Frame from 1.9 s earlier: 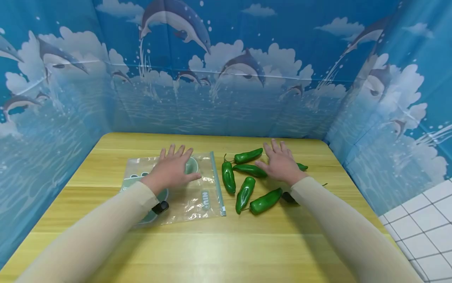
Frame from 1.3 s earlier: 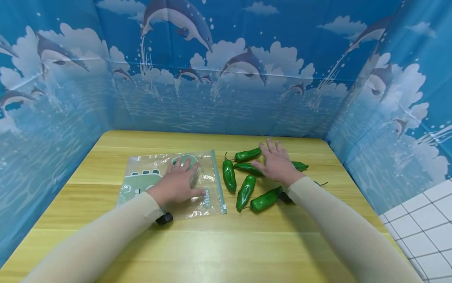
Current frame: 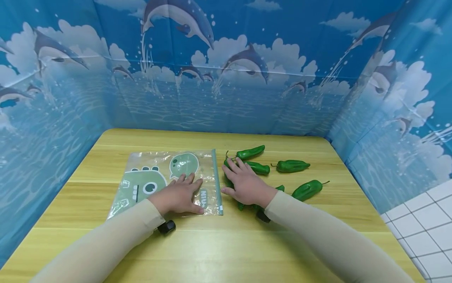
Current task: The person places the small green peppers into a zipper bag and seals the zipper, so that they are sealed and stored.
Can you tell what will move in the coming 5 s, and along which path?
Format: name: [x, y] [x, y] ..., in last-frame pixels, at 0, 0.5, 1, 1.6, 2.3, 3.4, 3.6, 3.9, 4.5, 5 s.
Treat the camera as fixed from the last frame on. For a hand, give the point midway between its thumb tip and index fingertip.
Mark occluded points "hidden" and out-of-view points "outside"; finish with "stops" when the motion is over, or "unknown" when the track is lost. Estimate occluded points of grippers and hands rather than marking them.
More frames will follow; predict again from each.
small green pepper: [278, 190] [268, 186] stops
right hand: [229, 178] [226, 190] [225, 191] [223, 193] [222, 191] [216, 192] stops

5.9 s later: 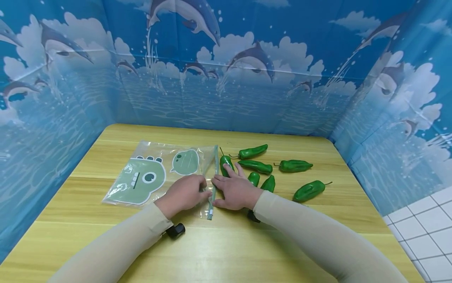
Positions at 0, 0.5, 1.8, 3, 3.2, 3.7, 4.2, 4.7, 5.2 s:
clear zipper bag with green dinosaur print: [166, 177] [167, 174] [170, 168] stops
left hand: [215, 192] [210, 184] [204, 181] stops

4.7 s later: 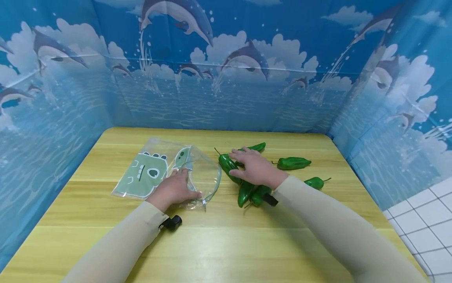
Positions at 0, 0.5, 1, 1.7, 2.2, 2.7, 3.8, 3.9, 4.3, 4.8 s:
small green pepper: [311, 186] [311, 186] [311, 186] [311, 189] [310, 188] [292, 171] [217, 171] [215, 172] [211, 176] [207, 179]
right hand: [236, 164] [286, 158] [310, 179] [314, 186] [315, 186] [299, 170] [230, 169] [228, 170] [225, 172] [220, 177]

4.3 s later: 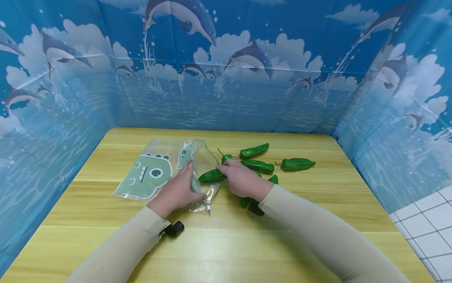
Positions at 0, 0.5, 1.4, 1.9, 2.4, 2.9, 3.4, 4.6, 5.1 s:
small green pepper: [214, 176] [209, 180] [208, 183] [205, 184] [204, 185] [201, 187] [199, 186] [192, 184] [192, 183]
right hand: [228, 173] [223, 178] [222, 180] [222, 178] [223, 178] [218, 179] [225, 180] [215, 185] [214, 185]

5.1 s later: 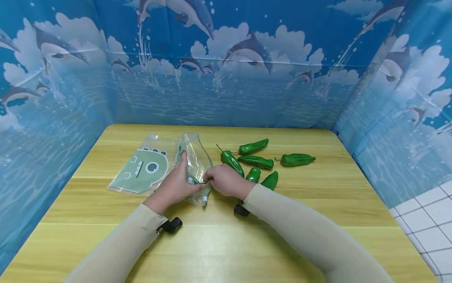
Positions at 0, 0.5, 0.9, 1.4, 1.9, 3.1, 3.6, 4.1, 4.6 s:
small green pepper: [270, 181] [280, 172] [277, 178] stops
right hand: [213, 182] [232, 161] [261, 147] [294, 151] [300, 157] stops

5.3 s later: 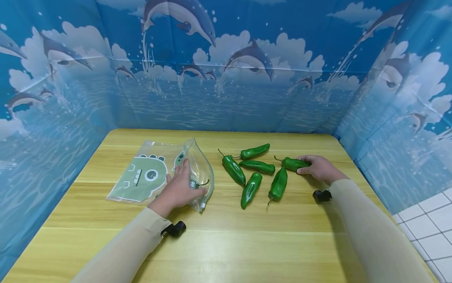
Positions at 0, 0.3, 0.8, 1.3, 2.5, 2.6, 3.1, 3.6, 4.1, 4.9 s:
small green pepper: [297, 165] [300, 159] [269, 152] [225, 169] [213, 175] [211, 175] [207, 179] [205, 181] stops
right hand: [303, 165] [306, 160] [276, 152] [235, 167] [224, 172] [223, 172] [220, 176] [217, 179] stops

